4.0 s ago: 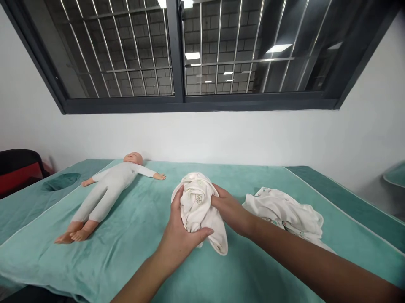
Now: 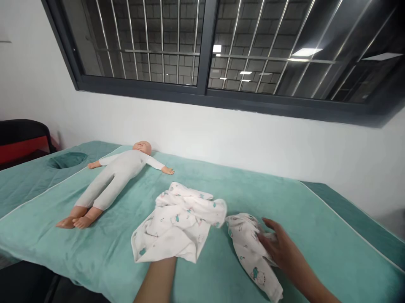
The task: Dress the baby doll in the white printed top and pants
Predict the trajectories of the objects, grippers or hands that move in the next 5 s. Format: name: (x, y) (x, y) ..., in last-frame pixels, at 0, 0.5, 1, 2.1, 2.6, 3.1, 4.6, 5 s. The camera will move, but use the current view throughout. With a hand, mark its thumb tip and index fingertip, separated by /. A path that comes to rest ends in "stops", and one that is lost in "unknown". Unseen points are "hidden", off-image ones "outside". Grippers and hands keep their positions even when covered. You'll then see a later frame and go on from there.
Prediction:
white printed baby top: hidden hidden (190, 244) (211, 192) (206, 223) (204, 217) (200, 210) (202, 208)
white printed baby pants: (253, 252) (284, 224) (302, 233) stops
right hand: (259, 233)/(263, 220) (288, 225)/(288, 213) (216, 203)/(211, 196) (252, 178)/(242, 182) (233, 190)/(240, 196) (236, 194)/(239, 201) (218, 197)/(218, 192) (246, 241)/(238, 236)

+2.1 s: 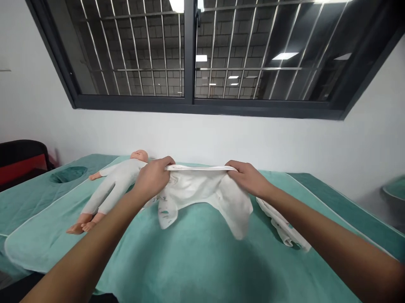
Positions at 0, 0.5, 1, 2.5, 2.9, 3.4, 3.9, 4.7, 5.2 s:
white printed baby top: (201, 187) (202, 218) (200, 214) (197, 209) (199, 207) (199, 209) (196, 212) (193, 216) (195, 218)
left hand: (164, 172)/(173, 169) (177, 183)/(172, 186) (172, 185)/(166, 192) (180, 191)/(179, 189) (163, 225)/(168, 225) (154, 222)/(158, 222) (147, 216)/(149, 217) (149, 224)/(153, 221) (143, 222)/(151, 218)
right hand: (231, 171)/(224, 175) (222, 185)/(229, 190) (227, 189)/(230, 196) (211, 193)/(210, 189) (236, 228)/(230, 225) (244, 242)/(238, 240) (190, 203)/(191, 200) (181, 179)/(187, 177) (169, 194)/(168, 189)

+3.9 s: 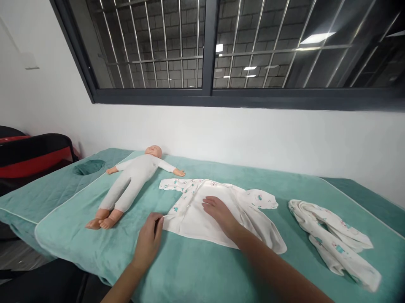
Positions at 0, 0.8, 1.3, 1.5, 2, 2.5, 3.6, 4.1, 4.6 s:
white printed baby top: (212, 215) (208, 218) (209, 221) (214, 217) (214, 217) (214, 217) (196, 223) (197, 224) hidden
baby doll: (139, 171) (139, 171) (139, 171) (139, 171) (142, 171) (164, 167) (225, 213) (223, 210) (223, 207)
left hand: (162, 217)/(163, 218) (163, 226)/(167, 223) (157, 223)/(165, 219) (132, 202)/(136, 193) unknown
right hand: (208, 208)/(208, 203) (196, 178)/(202, 176) (184, 194)/(182, 189) (169, 179)/(169, 175) (151, 152)/(151, 156) (172, 147)/(173, 149) (189, 194)/(192, 189) (189, 182)/(191, 179) (189, 185)/(196, 189)

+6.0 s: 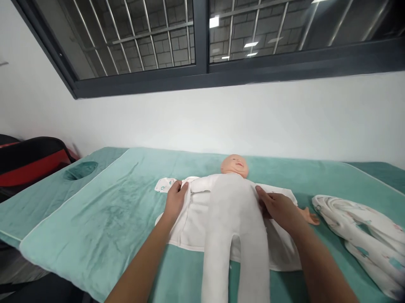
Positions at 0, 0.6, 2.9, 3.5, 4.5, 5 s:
white printed baby top: (196, 219) (246, 234) (240, 222) (242, 215) (244, 221) (235, 216)
baby doll: (235, 210) (216, 203) (203, 202) (196, 196) (205, 207) (210, 210)
left hand: (187, 183)/(184, 191) (198, 173)/(198, 181) (232, 181)/(239, 181) (224, 178)/(230, 175) (254, 206)/(249, 183) (247, 187)/(252, 182)
right hand: (254, 189)/(263, 209) (232, 196)/(235, 192) (263, 193)/(258, 194) (274, 185)/(272, 191) (274, 191)/(270, 182) (266, 213)/(255, 194)

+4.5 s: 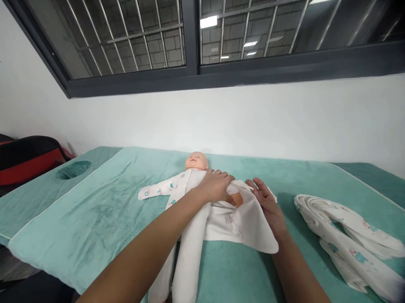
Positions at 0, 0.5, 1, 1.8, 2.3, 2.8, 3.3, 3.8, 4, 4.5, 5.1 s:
white printed baby top: (228, 219) (219, 214) (207, 209) (190, 201) (196, 201) (196, 199) (194, 199) (194, 202) (192, 204) stops
left hand: (237, 205)/(234, 182) (232, 187)/(236, 182) unknown
right hand: (252, 190)/(251, 181) (242, 211)/(235, 193) (236, 208)/(227, 195) (213, 201)/(207, 197) (240, 201)/(238, 198) (231, 203)/(230, 196) (213, 231)/(203, 228) (205, 187)/(205, 175) (196, 177)/(193, 170) (193, 171)/(190, 170) (182, 175)/(189, 172)

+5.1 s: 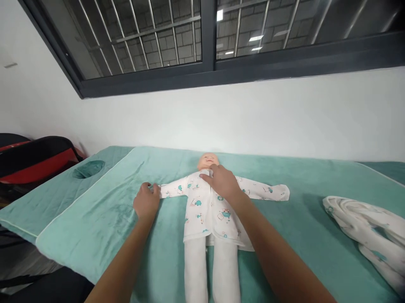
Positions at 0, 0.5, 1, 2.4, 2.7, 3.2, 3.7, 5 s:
white printed baby top: (211, 207) (211, 205) (210, 206) (222, 183) (223, 185) (223, 185) (225, 184) (226, 186)
baby doll: (210, 215) (210, 215) (210, 215) (224, 195) stops
left hand: (155, 185)/(150, 185) (156, 195)/(150, 190) (150, 202)/(147, 193) (207, 184)/(202, 177) (204, 186)/(202, 181) (202, 187)/(201, 183) stops
right hand: (202, 175)/(208, 172) (212, 170)/(214, 175) (212, 170)/(213, 171) (241, 193)/(242, 176) (251, 189)/(252, 185) (271, 176)/(278, 173) (273, 170)/(278, 166) (259, 234)/(252, 225)

